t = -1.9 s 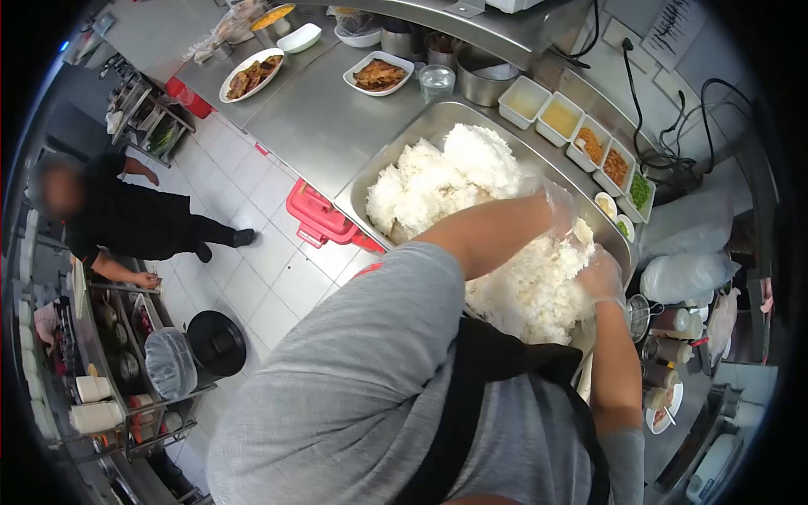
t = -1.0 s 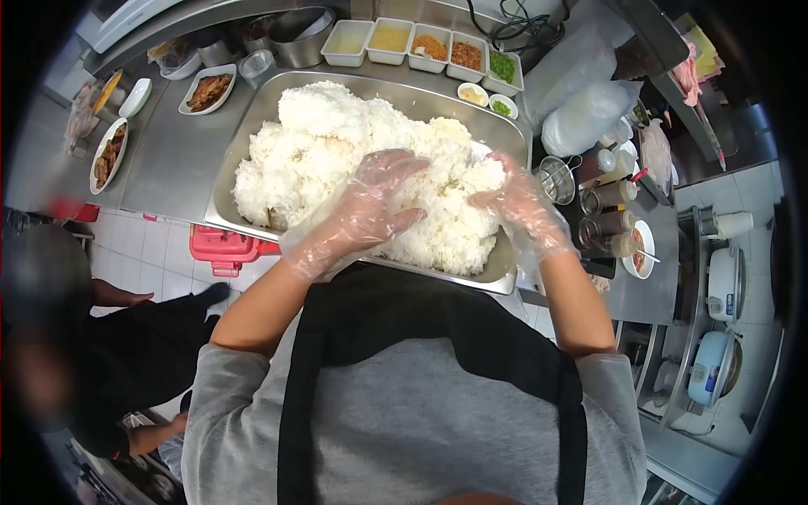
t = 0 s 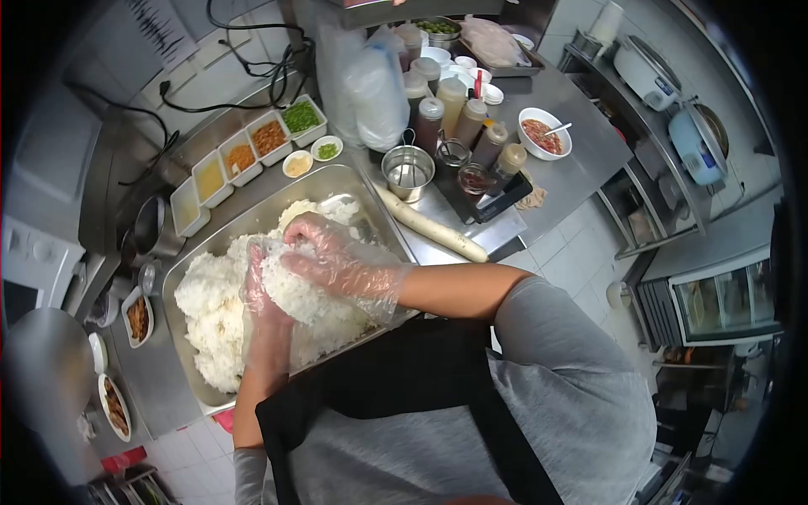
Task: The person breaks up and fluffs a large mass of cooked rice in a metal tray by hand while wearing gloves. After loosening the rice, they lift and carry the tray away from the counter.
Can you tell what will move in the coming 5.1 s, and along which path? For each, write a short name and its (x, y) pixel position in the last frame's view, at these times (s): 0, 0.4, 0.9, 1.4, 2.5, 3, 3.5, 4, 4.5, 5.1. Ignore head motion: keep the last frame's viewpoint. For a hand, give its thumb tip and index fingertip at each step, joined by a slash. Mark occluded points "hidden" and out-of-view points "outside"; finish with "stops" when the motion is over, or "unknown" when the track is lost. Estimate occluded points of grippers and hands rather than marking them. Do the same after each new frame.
cooked white rice: (271, 297) (269, 292) (267, 309) (263, 317) (260, 324) (275, 302) (263, 310) (244, 326) (248, 328) (233, 324)
left hand: (248, 244)/(284, 227) (217, 227)/(238, 194) (225, 231)/(231, 219) (274, 252)/(257, 228) (238, 249)/(235, 230) (264, 290)/(239, 252) (312, 290)/(251, 246) (279, 268)/(208, 226) (245, 277)/(247, 262) (207, 257)/(238, 229)
right hand: (287, 257)/(288, 238) (270, 246)/(252, 206) (250, 246)/(228, 222) (278, 286)/(260, 249) (217, 263)/(210, 226) (310, 208)/(313, 202) (289, 220)/(284, 227) (251, 217)/(238, 167) (271, 291)/(244, 256) (263, 291)/(233, 252)

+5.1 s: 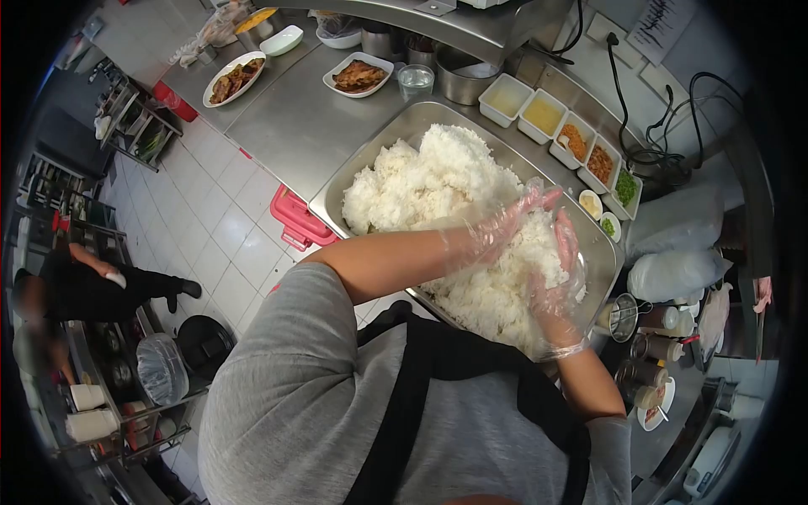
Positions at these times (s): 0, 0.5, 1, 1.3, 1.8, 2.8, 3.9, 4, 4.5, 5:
cooked white rice: (470, 230) (478, 242) (474, 244) (460, 246) (459, 250) (468, 235) (484, 253) (492, 255) (472, 239) (480, 247)
left hand: (541, 187)/(558, 199) (543, 176)/(561, 183) (502, 236)/(512, 214) (504, 285)/(541, 251) (542, 261)/(563, 217) (557, 201)/(556, 206) (511, 245)/(539, 212) (490, 267)/(526, 218) (517, 295)/(539, 215) (523, 244)/(543, 218)
right hand: (529, 263)/(560, 221) (535, 223)/(555, 187) (565, 268)/(566, 242) (557, 293)/(568, 253) (552, 282)/(573, 235) (541, 256)/(555, 241) (562, 283)/(564, 257) (565, 298)/(571, 267) (525, 271)/(530, 240) (576, 289)/(575, 272)

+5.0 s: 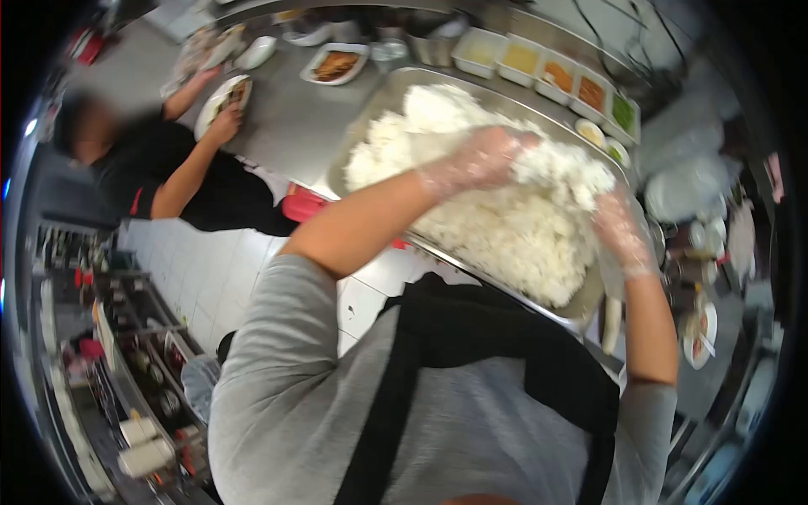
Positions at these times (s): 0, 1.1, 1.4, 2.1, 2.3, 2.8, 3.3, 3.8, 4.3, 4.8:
cooked white rice: (486, 192) (484, 189) (479, 189) (486, 186) (485, 191) (495, 195) (475, 181) (481, 188) (509, 203) (486, 189)
left hand: (524, 176)/(537, 145) (496, 189)/(454, 175) (496, 176)/(466, 169) (531, 146)/(539, 125) (529, 173)/(542, 159) (467, 254)/(463, 215) (518, 238)/(516, 206) (533, 197)/(538, 163) (535, 170)/(540, 158) (468, 214)/(479, 173)
right hand: (592, 216)/(588, 200) (531, 128)/(521, 129) (507, 146)/(494, 144) (570, 167)/(576, 143) (590, 191)/(588, 160) (584, 278)/(603, 229) (537, 269)/(566, 215) (545, 205)/(558, 171) (597, 182)/(598, 154) (590, 255)/(599, 213)

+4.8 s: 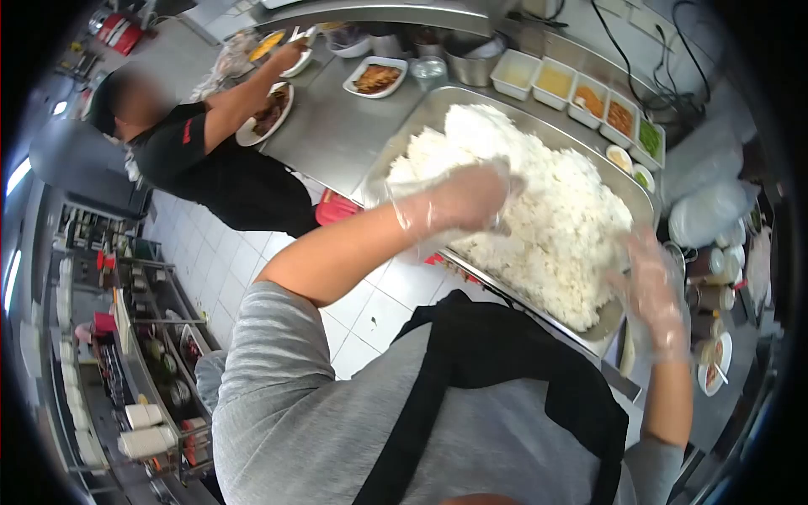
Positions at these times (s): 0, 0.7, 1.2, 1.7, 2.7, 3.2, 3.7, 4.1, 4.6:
cooked white rice: (520, 208) (507, 198) (514, 202) (510, 209) (509, 202) (511, 207) (518, 208) (517, 208) (506, 204)
left hand: (503, 232)/(514, 193) (544, 284)/(539, 253) (549, 242)/(556, 211) (540, 203)/(549, 176) (529, 257)/(544, 232) (548, 243)/(553, 213) (468, 204)/(474, 216) (502, 207)/(516, 218) (538, 207)/(535, 196)
right hand: (614, 277)/(625, 236) (560, 290)/(562, 284) (575, 262)/(578, 242) (600, 211)/(612, 170) (587, 284)/(584, 232) (610, 200)/(607, 178) (575, 146)/(579, 140) (522, 150)/(524, 159) (532, 186)/(521, 157)

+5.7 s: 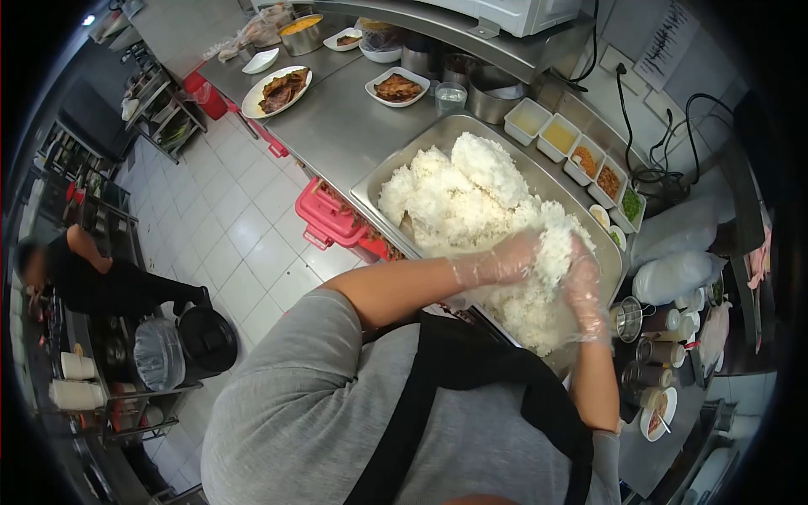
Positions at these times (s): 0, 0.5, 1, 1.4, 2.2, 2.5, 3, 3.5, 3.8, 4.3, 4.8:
cooked white rice: (492, 230) (492, 230) (490, 233) (473, 222) (496, 235) (493, 233) (513, 248) (507, 244) (496, 242) (491, 236) (499, 240)
left hand: (541, 267)/(550, 249) (549, 274)/(560, 258) (498, 255)/(508, 244) (477, 139)/(461, 133) (486, 211)/(505, 176) (489, 201)/(508, 169) (493, 182)/(498, 160) (546, 199)/(544, 185) (560, 221)/(558, 203) (560, 185)/(571, 191) (565, 196)/(575, 222)
right hand: (568, 258)/(567, 231) (572, 272)/(567, 259) (506, 173)/(522, 162) (480, 171)/(492, 151) (499, 215)/(515, 173) (516, 208)/(521, 202) (507, 240)/(502, 220) (563, 209)/(576, 197) (563, 229)/(577, 215) (571, 228)/(578, 206) (580, 210)/(590, 199)

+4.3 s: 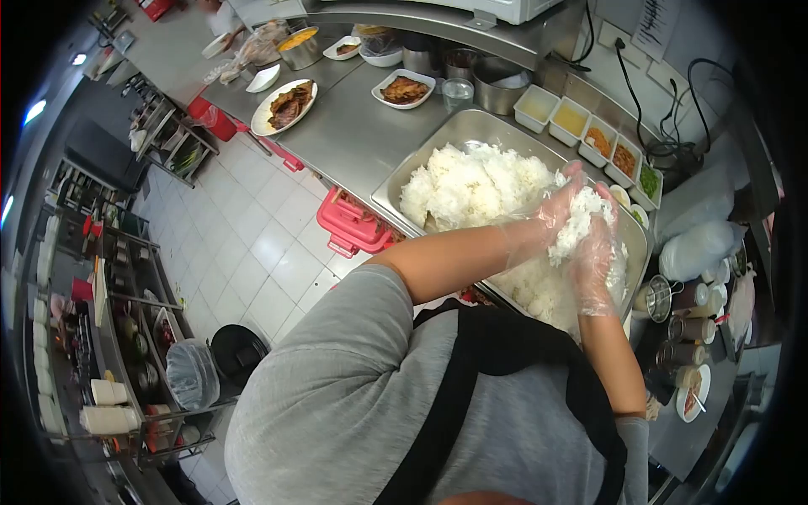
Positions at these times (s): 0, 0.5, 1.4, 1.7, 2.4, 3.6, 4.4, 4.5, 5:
cooked white rice: (515, 227) (524, 231) (552, 241) (544, 244) (540, 240) (510, 230) (544, 239) (537, 237) (556, 249)
left hand: (578, 168)/(589, 174) (584, 179)/(596, 205) (558, 200)/(579, 159) (524, 167)/(517, 150) (523, 249)/(557, 188) (582, 175)/(593, 185) (559, 172)/(551, 170) (548, 191)/(542, 172) (576, 198)/(591, 170)
right hand: (593, 211)/(598, 187) (600, 192)/(608, 180) (590, 300)/(614, 252) (521, 261)/(532, 215) (559, 219)/(553, 174) (595, 199)/(596, 185) (573, 173)/(589, 157) (563, 185)/(572, 167) (609, 206)/(612, 184)

